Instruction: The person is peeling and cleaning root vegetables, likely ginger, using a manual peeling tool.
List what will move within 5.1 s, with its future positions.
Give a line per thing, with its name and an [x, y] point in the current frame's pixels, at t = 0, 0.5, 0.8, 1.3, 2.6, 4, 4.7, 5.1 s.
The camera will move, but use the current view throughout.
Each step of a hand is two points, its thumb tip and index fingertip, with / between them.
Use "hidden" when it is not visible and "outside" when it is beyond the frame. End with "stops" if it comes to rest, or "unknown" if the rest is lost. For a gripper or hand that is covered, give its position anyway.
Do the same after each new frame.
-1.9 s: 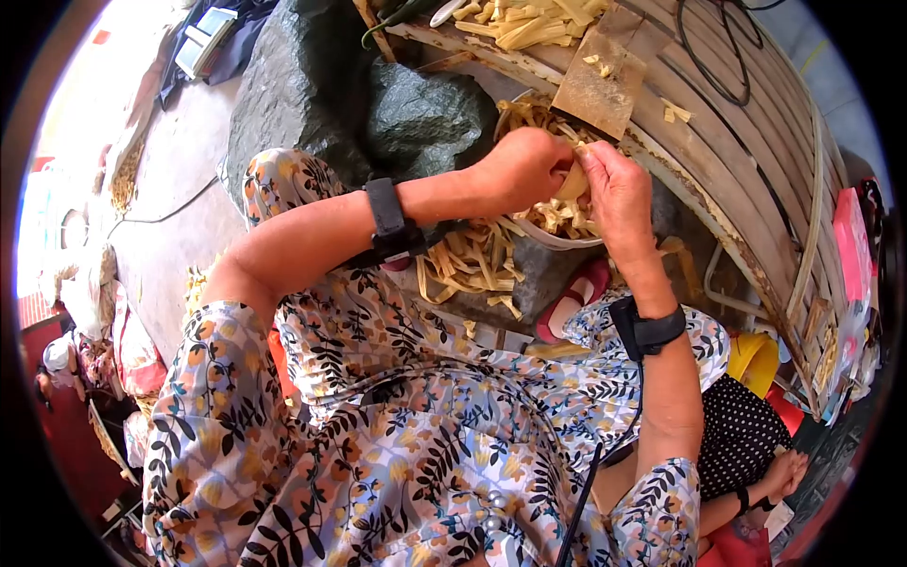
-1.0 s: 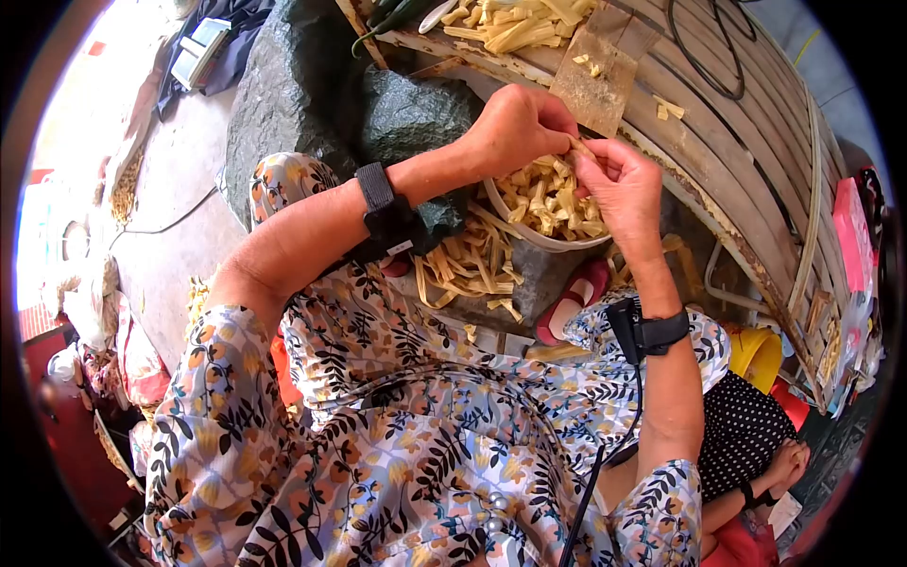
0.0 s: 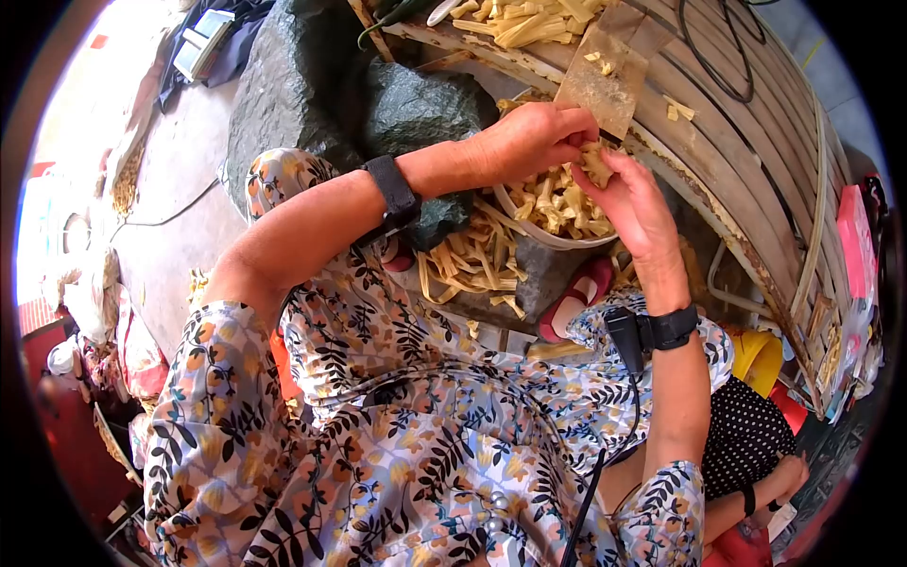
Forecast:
pale yellow tofu skin strip: [595, 164] [592, 181] [588, 154] [580, 117] [611, 146] [585, 100] [622, 33] [610, 37]
left hand: [575, 156]/[591, 138] [574, 165]/[592, 154] [588, 139]/[577, 144] [561, 66]/[545, 91] [592, 113]/[577, 137] [579, 84]/[588, 92] [611, 22]/[610, 24] [602, 28]/[600, 30]
right hand: [615, 154]/[602, 148] [606, 146]/[579, 148] [610, 141]/[590, 158] [594, 156]/[580, 169] [600, 132]/[597, 129] [626, 126]/[619, 115] [660, 50]/[658, 48] [648, 55]/[647, 54]

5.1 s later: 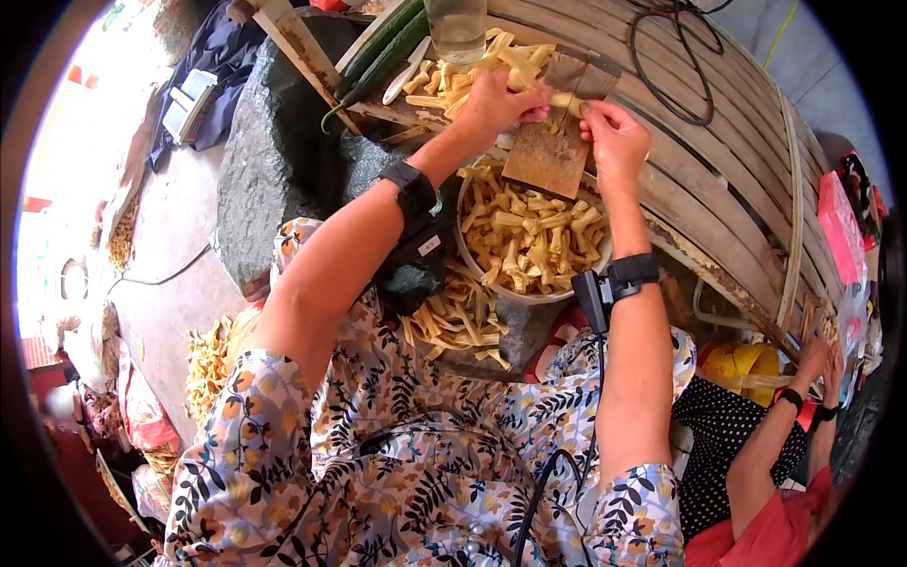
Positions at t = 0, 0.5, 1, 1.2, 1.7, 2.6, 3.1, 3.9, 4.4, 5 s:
pale yellow tofu skin strip: [553, 96] [538, 132] hidden hidden hidden hidden hidden hidden hidden hidden
long pale yellow tofu skin strip: hidden hidden hidden hidden hidden [549, 268] [547, 235] [524, 244] [536, 211] [551, 210]
left hand: [542, 91]/[542, 92] [526, 114]/[543, 134] [503, 216]/[489, 221] [472, 252]/[465, 259] [459, 267]/[462, 258] [512, 244]/[518, 241] [520, 237]/[515, 225] [532, 240]/[543, 244] [543, 221]/[522, 216] [526, 218]/[536, 231]
right hand: [592, 108]/[591, 105] [630, 46]/[624, 30] [537, 229]/[525, 222] [474, 336]/[478, 329] [469, 343]/[474, 340] [568, 275]/[556, 267] [565, 236]/[562, 243] [512, 246]/[513, 220] [536, 218]/[536, 214] [577, 202]/[575, 191]

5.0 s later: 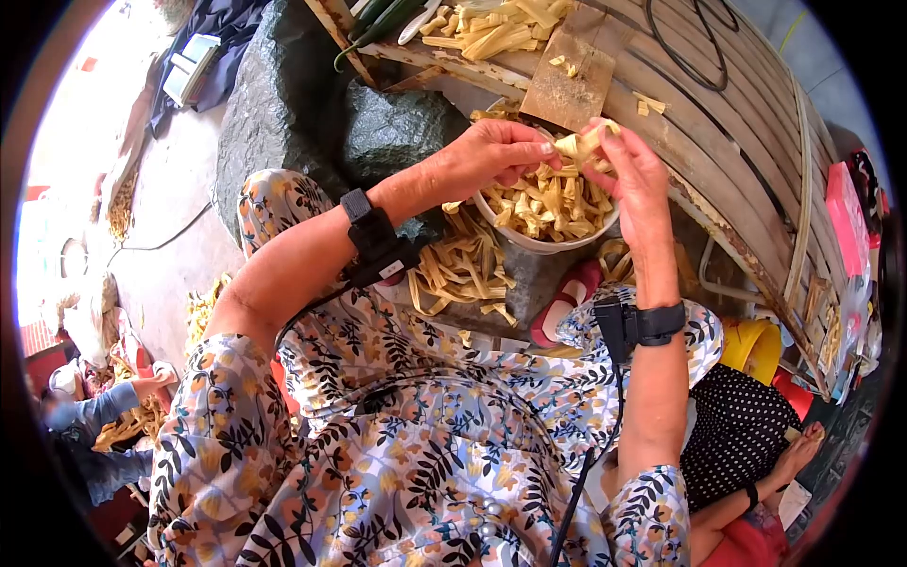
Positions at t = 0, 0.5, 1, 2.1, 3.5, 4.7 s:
long pale yellow tofu skin strip: [572, 145] [567, 138] [586, 37] [583, 35] [592, 131] hidden
left hand: [548, 150]/[557, 165] [552, 134]/[550, 157] [569, 30]/[560, 43] [565, 33]/[558, 41] [564, 107]/[564, 124] [584, 130]/[575, 126]
right hand: [600, 137]/[597, 128] [590, 135]/[584, 129] [630, 46]/[622, 49] [613, 45]/[610, 57] [582, 151]/[553, 138] [581, 137]/[578, 131]

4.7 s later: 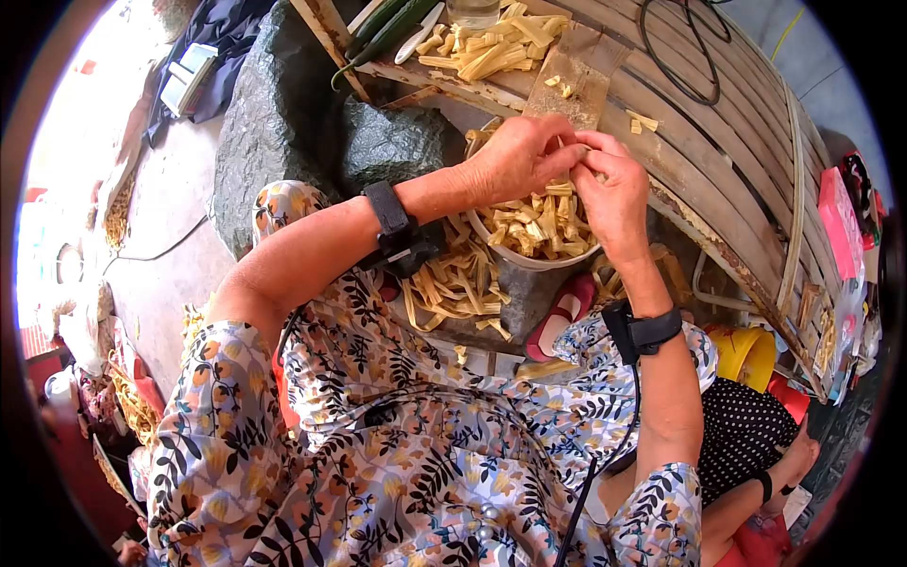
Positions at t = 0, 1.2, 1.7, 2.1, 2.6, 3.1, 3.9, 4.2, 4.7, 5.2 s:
long pale yellow tofu skin strip: hidden [580, 143] [574, 131] [589, 132] [575, 122] [590, 122] [520, 155] [534, 147] [581, 112] [578, 46]
left hand: [579, 153]/[570, 149] [559, 138]/[559, 158] [562, 132]/[563, 154] [561, 131]/[564, 151] [549, 131]/[551, 139] [580, 122]/[579, 118] [586, 111]/[585, 116] [593, 124]/[595, 125] [570, 121]/[576, 122] [548, 42]/[549, 52]
right hand: [576, 160]/[573, 153] [617, 142]/[606, 133] [598, 136]/[590, 120] [586, 133]/[581, 124] [611, 114]/[601, 124] [605, 107]/[599, 106] [615, 107]/[606, 109] [632, 104]/[621, 110] [619, 106]/[618, 98] [635, 67]/[635, 68]

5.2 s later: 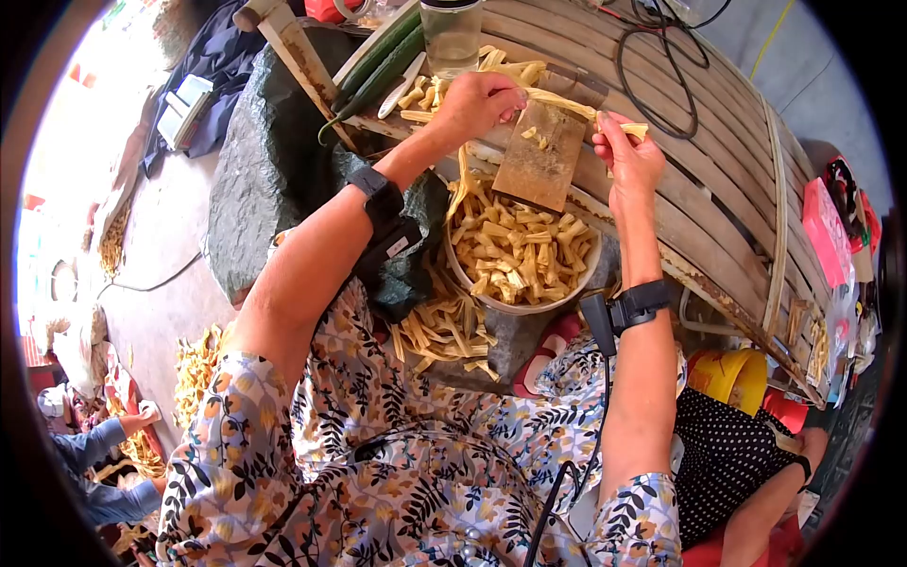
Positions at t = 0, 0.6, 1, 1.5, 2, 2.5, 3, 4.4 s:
long pale yellow tofu skin strip: [550, 99] [547, 100] [534, 141] [542, 200] [556, 250] [555, 241] [556, 219] [543, 213]
left hand: [521, 97]/[523, 106] [519, 97]/[517, 107] [521, 146]/[524, 156] [524, 201]/[531, 214] [537, 243]/[548, 232] [543, 238]/[557, 276] [551, 205]/[546, 213] [529, 206]/[530, 225]
right hand: [605, 116]/[606, 116] [597, 117]/[598, 117] [574, 202]/[584, 186] [580, 205]/[574, 186] [556, 245]/[547, 260] [540, 240]/[536, 214] [547, 218]/[547, 219] [574, 197]/[568, 204]

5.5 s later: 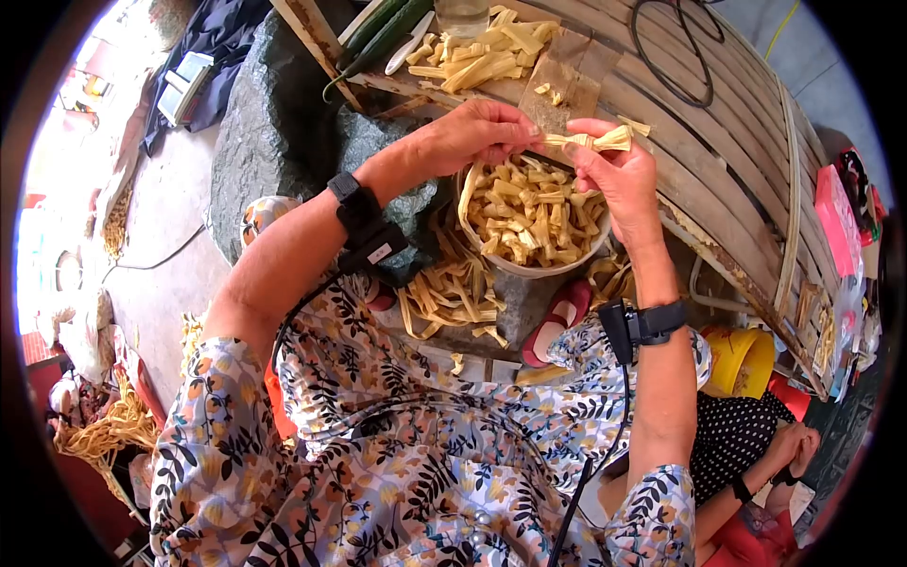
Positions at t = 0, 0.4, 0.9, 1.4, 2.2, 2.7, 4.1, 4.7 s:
long pale yellow tofu skin strip: [558, 140] [552, 134] [574, 60] [523, 120] [530, 107] [521, 130] [542, 130] [548, 156]
left hand: [537, 129]/[540, 147] [529, 124]/[537, 137] [557, 52]/[552, 58] [569, 95]/[574, 115] [547, 78]/[553, 110] [541, 81]/[562, 100] [531, 132]/[538, 115] [533, 140]/[538, 119]
right hand: [579, 140]/[574, 131] [586, 138]/[577, 128] [618, 67]/[610, 67] [665, 87]/[643, 82] [603, 260]/[606, 261] [622, 258]/[610, 233] [554, 142]/[551, 135] [571, 145]/[548, 137]

